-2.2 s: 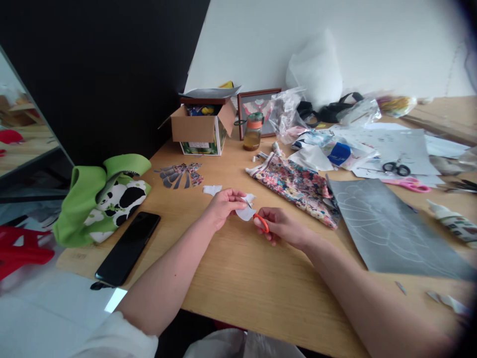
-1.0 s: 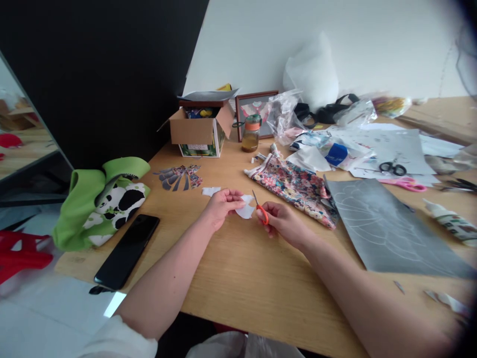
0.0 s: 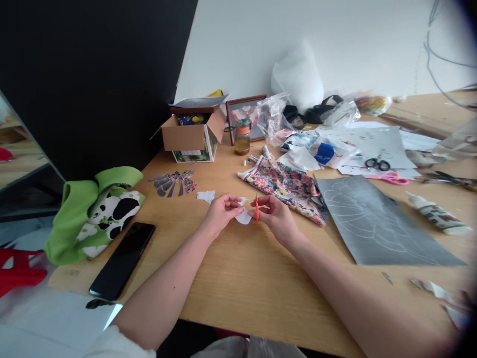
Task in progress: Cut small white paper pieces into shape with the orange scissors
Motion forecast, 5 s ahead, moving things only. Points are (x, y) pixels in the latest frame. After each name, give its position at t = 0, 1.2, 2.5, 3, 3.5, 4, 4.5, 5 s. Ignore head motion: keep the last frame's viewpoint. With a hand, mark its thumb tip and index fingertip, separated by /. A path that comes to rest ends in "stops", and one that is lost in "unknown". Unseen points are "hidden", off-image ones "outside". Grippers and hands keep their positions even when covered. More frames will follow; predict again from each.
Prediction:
orange-handled scissors: (257, 207) (236, 240) (242, 255) stops
small blue patterned cutout with white back: (242, 202) (225, 189) (222, 186) (216, 171) (205, 178) (199, 177) (200, 178) hidden
white paper piece with floral side: (244, 217) (236, 204) stops
left hand: (245, 210)/(242, 202) (223, 192)/(219, 191) (223, 191)/(222, 192) (211, 185)/(216, 200) (216, 190)/(220, 210) (220, 192)/(223, 210) stops
right hand: (248, 211)/(257, 204) (244, 240)/(240, 243) (232, 193)/(236, 191) (211, 171)/(221, 175) (207, 173)/(208, 175) (200, 175)/(203, 177) (198, 174)/(201, 177) (202, 179)/(196, 179)

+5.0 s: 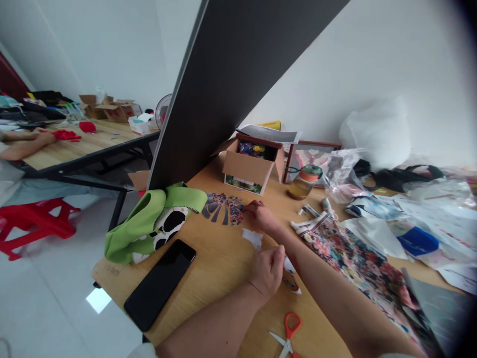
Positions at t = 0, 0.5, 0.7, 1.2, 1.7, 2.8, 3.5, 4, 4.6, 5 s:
orange-handled scissors: (289, 340) (289, 340) (289, 340) (289, 340) (289, 340) (289, 340) (289, 340) (288, 339) (293, 332) (305, 323)
left hand: (282, 247)/(279, 269) (282, 246)/(281, 269) (282, 246)/(280, 268) (282, 246)/(279, 266) (281, 246)/(279, 265) (279, 245)/(280, 268) (272, 240)/(275, 264) (257, 231)/(263, 245) (279, 249)/(281, 243) (290, 265)/(296, 255)
right hand: (249, 211)/(241, 209) (248, 212)/(241, 209) (251, 212)/(241, 207) (250, 215)/(240, 210) (249, 215)/(239, 210) (252, 217)/(240, 213) outside/(321, 349) outside/(292, 349) (325, 354)/(310, 350) (332, 346)/(325, 347)

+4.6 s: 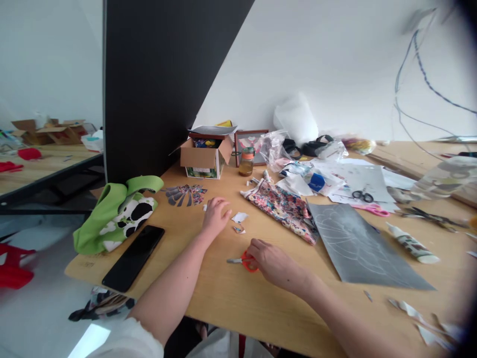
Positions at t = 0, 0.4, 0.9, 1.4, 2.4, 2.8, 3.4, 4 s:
orange-handled scissors: (246, 262) (251, 251) (270, 227) (272, 222) (281, 220) (273, 230) stops
white paper piece with floral side: (239, 217) (239, 217) hidden hidden (241, 215) (260, 234) (266, 229) (262, 228)
left hand: (228, 210)/(229, 205) (236, 217)/(240, 210) (249, 227)/(250, 215) (244, 221)/(246, 223) (239, 206)/(236, 207) (262, 224)/(256, 225) (270, 234)/(262, 232) (251, 229)/(263, 228)
right hand: (258, 259)/(251, 262) (259, 251)/(256, 254) (275, 234)/(271, 234) (282, 229)/(272, 217) (282, 220)/(281, 219) (270, 229)/(276, 221) (271, 226)/(276, 218) (272, 231)/(274, 220)

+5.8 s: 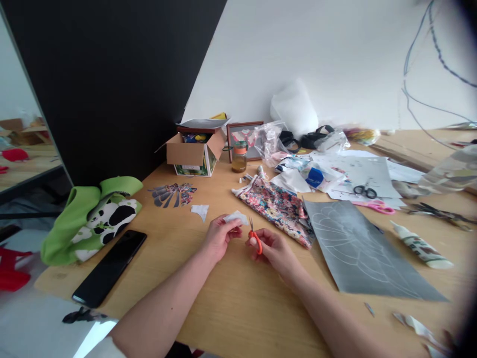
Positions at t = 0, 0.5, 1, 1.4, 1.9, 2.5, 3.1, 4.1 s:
white paper piece with floral side: (237, 218) (237, 218) (240, 228) stops
left hand: (242, 220)/(238, 220) (244, 221)/(238, 221) (245, 227)/(242, 226) (245, 226)/(242, 227) (245, 226)/(242, 228) stops
right hand: (249, 239)/(251, 243) (242, 245)/(250, 247) (244, 243)/(253, 249) (245, 248)/(251, 251) (244, 247)/(253, 253) stops

